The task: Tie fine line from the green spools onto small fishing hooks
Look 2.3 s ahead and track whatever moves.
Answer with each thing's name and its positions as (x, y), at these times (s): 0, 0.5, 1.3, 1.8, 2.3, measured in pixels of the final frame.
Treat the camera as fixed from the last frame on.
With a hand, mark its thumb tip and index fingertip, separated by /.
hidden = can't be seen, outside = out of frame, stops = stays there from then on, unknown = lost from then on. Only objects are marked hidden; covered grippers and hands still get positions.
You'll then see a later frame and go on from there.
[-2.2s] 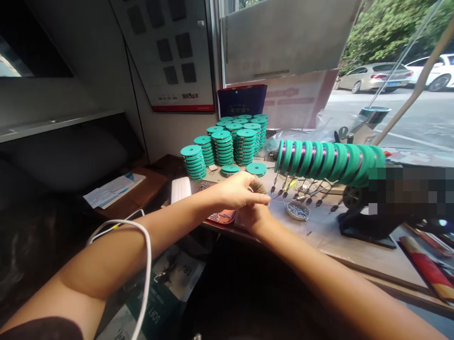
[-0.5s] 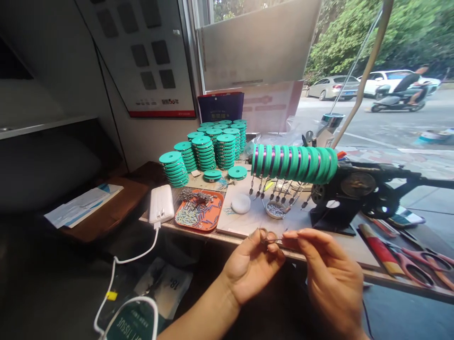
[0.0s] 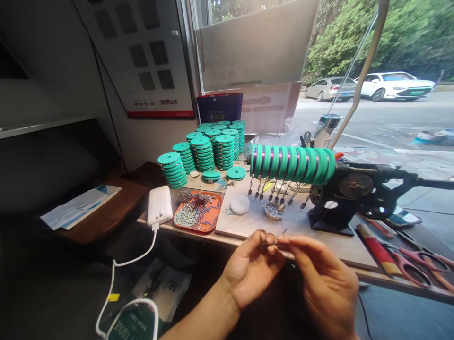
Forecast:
pink-handled pliers: (426, 255) (426, 255) (418, 274) (416, 280) (307, 273)
fine fishing line with small fittings: (275, 244) (255, 251) (286, 261) (285, 267) (279, 260)
left hand: (264, 234)/(265, 238) (248, 247)/(254, 254) (293, 287)/(288, 288) (286, 295)/(281, 288) (276, 288)/(276, 284)
right hand: (289, 249)/(285, 243) (272, 248)/(271, 247) unknown

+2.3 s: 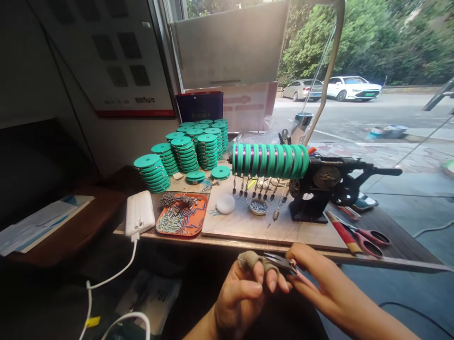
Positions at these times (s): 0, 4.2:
pink-handled scissors: (363, 237) (290, 274)
pink-handled pliers: (291, 268) (391, 238)
left hand: (263, 290)/(262, 286) (256, 255)/(255, 256)
right hand: (294, 271)/(288, 271) (305, 287)/(296, 270)

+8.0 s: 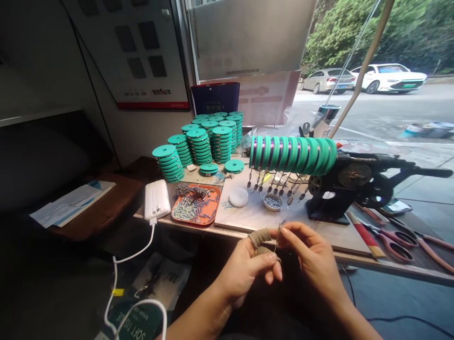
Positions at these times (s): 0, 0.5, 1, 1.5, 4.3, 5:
fine fishing line with small fittings: (278, 238) (297, 224) (299, 225) (284, 204) hidden (261, 258)
left hand: (282, 257)/(283, 237) (218, 212)/(218, 214) (220, 210)/(221, 211) (229, 209)/(230, 207) (229, 200)/(229, 192) (233, 212)/(237, 211)
right hand: (282, 229)/(281, 234) (300, 223)/(299, 229) (303, 224)/(303, 231) (282, 201)/(282, 206) unknown

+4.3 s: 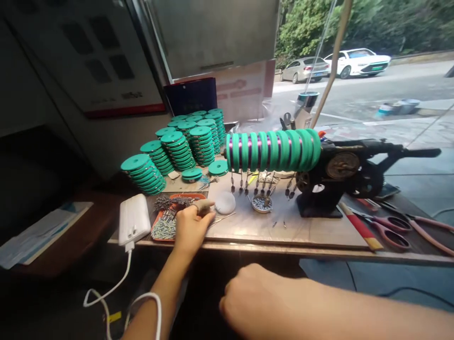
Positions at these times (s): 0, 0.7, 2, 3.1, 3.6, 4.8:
fine fishing line with small fittings: hidden (254, 284) (259, 267) (250, 284) (248, 287) (246, 288)
left hand: (214, 212)/(214, 203) (220, 226)/(225, 225) (214, 218)/(216, 218) (244, 283)/(243, 282) (246, 286)/(245, 287) (245, 287)/(245, 290)

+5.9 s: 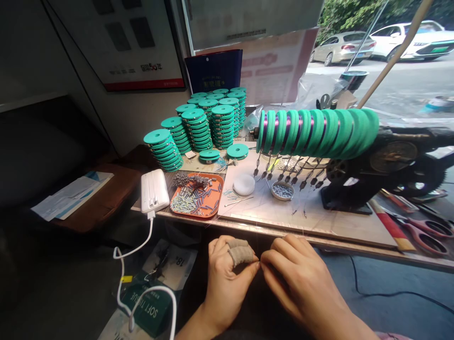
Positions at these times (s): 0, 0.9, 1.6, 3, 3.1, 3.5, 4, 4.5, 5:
fine fishing line with small fittings: (260, 262) (259, 262) (248, 251) (255, 251) (254, 252) (274, 239) (274, 248) (273, 252) (271, 254)
left hand: (257, 261)/(258, 262) (255, 261)/(258, 263) (245, 252)/(247, 251) (252, 250)/(252, 249) (252, 250)/(251, 249) (272, 237)/(274, 235) (272, 247)/(274, 249) (271, 250)/(270, 252) (272, 252)/(273, 256)
right hand: (268, 259)/(263, 271) (267, 259)/(262, 271) (249, 210)/(247, 215) (288, 188)/(286, 188) (293, 189)/(291, 191) (280, 246)/(274, 250) (279, 252)/(275, 258) (276, 253)/(276, 255) (275, 258)/(274, 261)

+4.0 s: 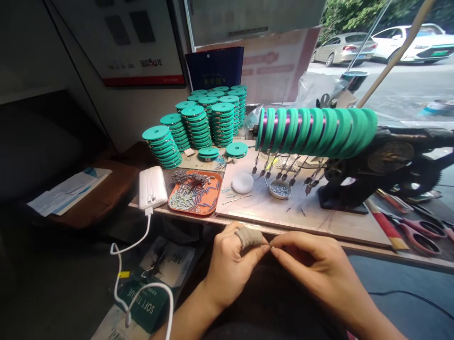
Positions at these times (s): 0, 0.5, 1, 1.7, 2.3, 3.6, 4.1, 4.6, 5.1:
fine fishing line with small fittings: (270, 246) (269, 249) (267, 252) (272, 255) (269, 257) (269, 254) (267, 250) stops
left hand: (268, 244)/(271, 246) (267, 247)/(267, 250) (268, 250)/(269, 254) (273, 254)/(272, 260) (266, 255)/(269, 268) (266, 242)/(267, 247) (265, 247)/(267, 249) (264, 248)/(267, 254) (261, 249)/(266, 257)
right hand: (275, 249)/(271, 255) (272, 250)/(272, 253) (271, 255)/(270, 258) (275, 257)/(274, 260) (270, 258)/(270, 264) (282, 267)/(270, 264) (272, 252)/(270, 255) (270, 253)/(269, 255) (268, 253)/(266, 257)

